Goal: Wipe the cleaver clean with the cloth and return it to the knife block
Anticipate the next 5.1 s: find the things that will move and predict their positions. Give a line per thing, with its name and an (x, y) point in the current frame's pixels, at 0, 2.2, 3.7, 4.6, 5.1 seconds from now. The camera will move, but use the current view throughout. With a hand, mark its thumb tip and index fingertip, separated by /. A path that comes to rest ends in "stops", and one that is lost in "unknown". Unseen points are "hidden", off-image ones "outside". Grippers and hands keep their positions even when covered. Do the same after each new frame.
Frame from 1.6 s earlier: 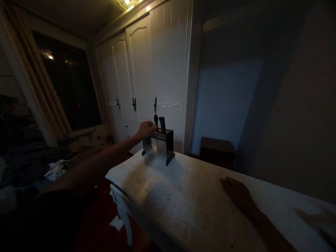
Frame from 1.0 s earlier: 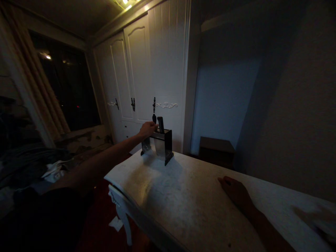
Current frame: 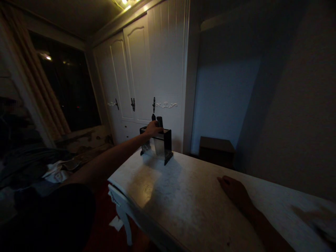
steel cleaver with black handle: (160, 139) hidden (193, 153) (194, 158) (196, 158)
blue-gray patterned cloth: (323, 223) (323, 223) (323, 223) (323, 223) outside
right hand: (219, 177)/(222, 187) (218, 177)/(221, 186) (225, 172)/(228, 183) outside outside

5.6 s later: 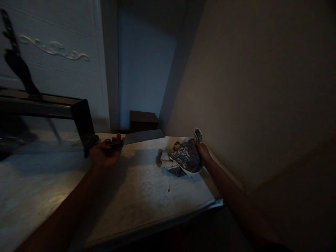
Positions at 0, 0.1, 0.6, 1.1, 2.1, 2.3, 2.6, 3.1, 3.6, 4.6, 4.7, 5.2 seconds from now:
steel cleaver with black handle: (134, 138) (135, 137) (136, 138) (143, 141) (153, 144) (153, 143) (155, 141) (151, 139) (146, 142) (150, 144) (151, 143) (150, 138)
blue-gray patterned cloth: (183, 157) (176, 156) (152, 153) (153, 154) (163, 156) (164, 155) (164, 155) (167, 150) (158, 152) (162, 152) (162, 153) (158, 153)
left hand: (110, 147)/(104, 141) (110, 147)/(104, 142) (111, 149)/(106, 145) (126, 150)/(123, 140) (144, 157)/(138, 164) (144, 156)/(138, 164) (144, 155)/(140, 162) (145, 154)/(142, 158) (146, 156)/(142, 161) (146, 156)/(144, 159) (145, 157)/(144, 159) (144, 153)/(142, 157)
right hand: (194, 140)/(192, 144) (188, 140)/(186, 144) (169, 137)/(167, 138) (165, 140)/(164, 140) (174, 136)/(173, 136) (179, 134)/(174, 134) (183, 134)/(177, 132) (191, 133)/(185, 131) (155, 151)/(152, 138) (161, 142)/(162, 131) (163, 141)/(166, 131) (163, 143)/(161, 140)

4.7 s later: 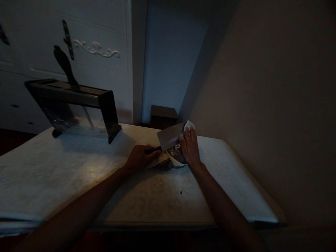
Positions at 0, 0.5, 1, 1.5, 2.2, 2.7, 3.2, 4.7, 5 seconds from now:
steel cleaver with black handle: (167, 139) (166, 133) (161, 131) (167, 130) (160, 137) (164, 138) (169, 139) hidden (169, 140)
blue-gray patterned cloth: (177, 152) (173, 152) (170, 152) (164, 150) (165, 156) (170, 151) (178, 152) (184, 153) (184, 153)
left hand: (160, 151)/(159, 153) (159, 147)/(157, 152) (156, 145)/(155, 148) (155, 153)/(156, 152) (159, 152)/(155, 154) stops
right hand: (180, 138)/(185, 127) (180, 140)/(178, 137) (181, 142)/(177, 136) (162, 153)/(156, 143) (163, 146)/(162, 132) (167, 139)/(175, 125) (187, 132)/(189, 126) (201, 130)/(192, 129) (200, 130)/(193, 130)

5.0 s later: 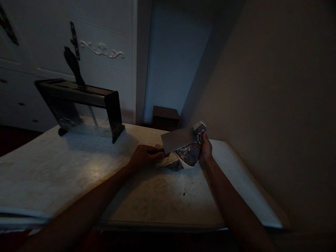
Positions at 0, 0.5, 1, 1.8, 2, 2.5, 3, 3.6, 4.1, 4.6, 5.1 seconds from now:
steel cleaver with black handle: (172, 141) (170, 138) (168, 135) (165, 126) (164, 126) (166, 126) (172, 128) (174, 128) (166, 125) (168, 125) (173, 128)
blue-gray patterned cloth: (186, 155) (184, 152) (180, 154) (171, 161) (170, 161) (172, 160) (171, 163) (172, 166) (172, 166) (171, 164) (170, 166)
left hand: (164, 153)/(161, 157) (161, 149)/(160, 152) (163, 148)/(162, 152) (164, 144)/(163, 147) (163, 144)/(162, 144) (163, 145)/(160, 145) (165, 149)/(162, 147) (165, 149)/(164, 147) (161, 142)/(161, 146) (161, 141)/(164, 146) (159, 139)/(163, 151)
right hand: (204, 132)/(196, 131) (201, 132)/(193, 133) (194, 134)/(188, 133) (172, 147)/(167, 148) (169, 149)/(165, 148) (176, 141)/(173, 139) (174, 147)/(170, 137) (172, 150)/(166, 139) (173, 149)/(168, 145) (179, 144)/(182, 134) (179, 148)/(174, 137)

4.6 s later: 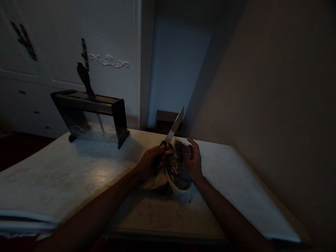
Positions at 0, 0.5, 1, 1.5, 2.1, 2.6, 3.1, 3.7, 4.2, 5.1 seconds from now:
steel cleaver with black handle: (173, 130) (177, 133) (184, 136) (169, 131) (168, 133) (175, 132) (169, 130) (165, 132) (173, 136) (176, 142)
blue-gray patterned cloth: (176, 169) (175, 172) (174, 177) (173, 172) (174, 173) (177, 176) (177, 172) (180, 167) (180, 170) (180, 169)
left hand: (166, 146)/(168, 151) (164, 144)/(167, 156) (165, 145)/(163, 163) (160, 142)/(161, 153) (160, 142)/(159, 155) (166, 147)/(164, 160) (162, 144)/(161, 156) (159, 144)/(157, 155) (167, 150)/(162, 160) (167, 156)/(158, 163)
right hand: (184, 149)/(186, 139) (183, 153)/(179, 142) (175, 156)/(167, 148) (181, 153)/(176, 149) (173, 152)/(176, 156) (170, 151)/(176, 155) (176, 146)/(185, 158) (189, 141)/(188, 146) (184, 148)/(182, 147) (193, 143)/(194, 140)

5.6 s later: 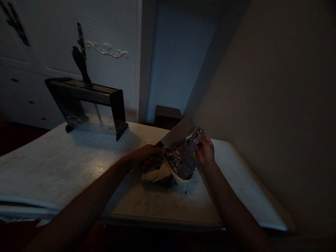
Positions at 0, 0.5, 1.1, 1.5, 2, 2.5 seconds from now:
steel cleaver with black handle: (174, 136) (170, 129) (161, 121) (170, 122) (168, 117) (167, 115)
left hand: (165, 151)/(155, 155) (165, 142)/(158, 152) (159, 134)/(157, 147) (162, 142)/(161, 149) (164, 141)/(164, 145) (168, 143)/(165, 140)
right hand: (198, 136)/(200, 133) (197, 136)/(198, 134) (180, 140)/(180, 139) (201, 133)/(202, 136) (208, 131)/(204, 130) (182, 136)/(172, 138)

